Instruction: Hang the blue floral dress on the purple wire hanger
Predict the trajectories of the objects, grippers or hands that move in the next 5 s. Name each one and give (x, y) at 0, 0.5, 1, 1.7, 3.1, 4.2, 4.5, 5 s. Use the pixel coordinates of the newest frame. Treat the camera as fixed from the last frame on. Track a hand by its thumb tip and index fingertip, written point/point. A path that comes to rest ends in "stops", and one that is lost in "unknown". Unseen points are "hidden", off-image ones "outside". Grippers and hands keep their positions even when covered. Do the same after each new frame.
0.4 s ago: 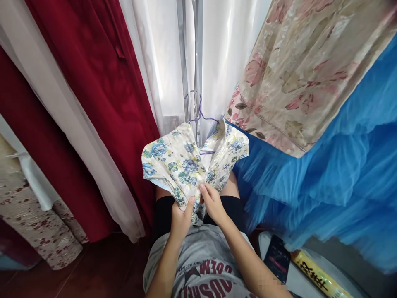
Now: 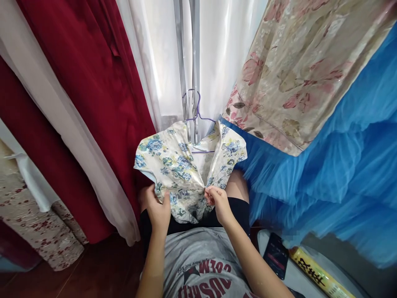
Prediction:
blue floral dress: (191, 175) (197, 166) (197, 167) (197, 165) (215, 209) (190, 171) (192, 172) (196, 179)
left hand: (170, 192)/(160, 186) (204, 194)/(207, 197) (200, 190)/(202, 191) (150, 114)/(152, 119) (204, 197)/(198, 209) (156, 156)/(158, 153) (152, 150)/(157, 147) (167, 129)/(169, 127)
right hand: (206, 189)/(207, 198) (209, 171)/(206, 178) (203, 130)/(202, 136) (207, 158)/(209, 167) (219, 192)/(214, 196) (219, 150)/(217, 143) (218, 150)/(217, 150) (220, 157)/(216, 157)

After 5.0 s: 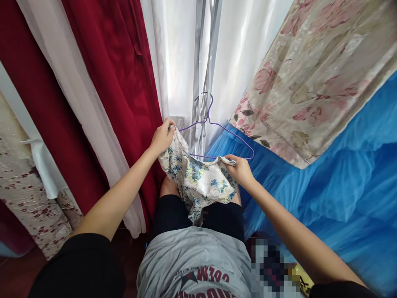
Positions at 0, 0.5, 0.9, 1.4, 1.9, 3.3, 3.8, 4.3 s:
blue floral dress: (198, 180) (205, 184) (207, 179) (211, 175) (202, 168) hidden hidden (188, 175)
purple wire hanger: (208, 135) (211, 133) (207, 132) (204, 129) (204, 128) hidden hidden (200, 129)
left hand: (175, 128)/(178, 126) (190, 130)/(187, 136) (186, 127)/(184, 123) (185, 130)/(188, 135) (164, 135)/(167, 136) unknown
right hand: (224, 161)/(221, 161) (245, 157)/(263, 138) (246, 160)/(249, 154) unknown

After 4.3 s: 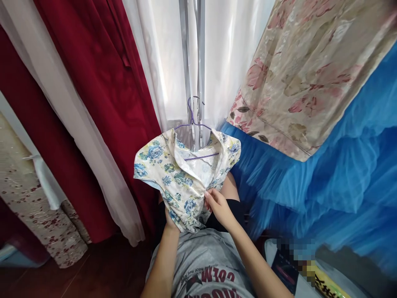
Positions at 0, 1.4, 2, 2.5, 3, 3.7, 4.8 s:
blue floral dress: (188, 178) (191, 171) (190, 173) (192, 174) (195, 175) (200, 171) (230, 207)
right hand: (205, 192)/(207, 199) (198, 203)/(200, 211) (195, 150)/(196, 157) (197, 141)/(195, 145) (196, 145)/(199, 152) (196, 189)/(201, 194) (245, 192)/(245, 195)

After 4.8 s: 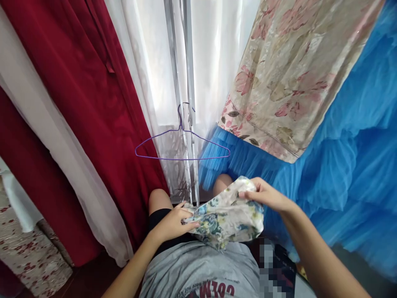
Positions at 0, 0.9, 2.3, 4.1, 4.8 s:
blue floral dress: (226, 215) (194, 186) (192, 177) (193, 186) (194, 192)
purple wire hanger: (182, 141) (182, 141) (181, 130) (188, 133) (193, 139)
left hand: (201, 227)/(193, 230) (154, 195)/(151, 197) (165, 134)/(160, 139) unknown
right hand: (240, 200)/(240, 202) (205, 140)/(203, 142) (234, 133)/(238, 141) (222, 154)/(220, 129) (225, 166)/(222, 146)

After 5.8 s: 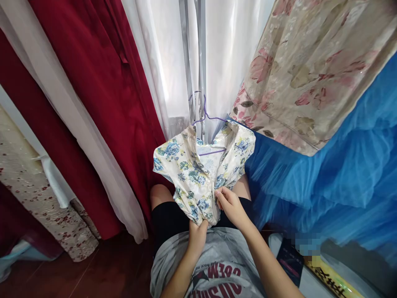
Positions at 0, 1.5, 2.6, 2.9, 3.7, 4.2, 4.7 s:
blue floral dress: (203, 172) (204, 165) (204, 160) (217, 166) (227, 196) (227, 202) (207, 188)
left hand: (207, 218)/(205, 207) (209, 201)/(211, 204) (148, 140)/(151, 140) (175, 170)/(176, 169) (227, 166)/(232, 170) (220, 186)/(221, 197) (164, 171)/(169, 171)
right hand: (215, 191)/(217, 200) (210, 134)/(212, 136) (204, 170)/(209, 175) (223, 165)/(226, 171) (233, 164)/(222, 172) (225, 177)/(227, 185) (227, 162)/(229, 164)

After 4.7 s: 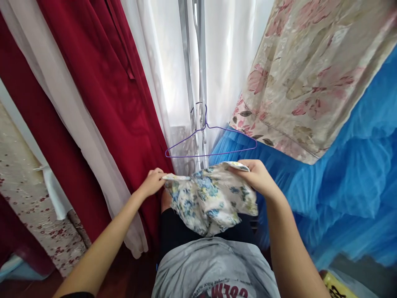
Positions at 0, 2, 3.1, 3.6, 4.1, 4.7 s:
blue floral dress: (210, 197) (210, 175) hidden hidden (193, 181) (195, 180)
purple wire hanger: (208, 137) (208, 137) hidden hidden (196, 140) (196, 140)
left hand: (166, 179)/(171, 179) (164, 152)/(171, 152) unknown
right hand: (230, 170)/(232, 173) (257, 143)/(244, 148) (225, 291)/(199, 220) (218, 209)/(212, 212) (204, 201)/(208, 208) (210, 197)/(211, 208)

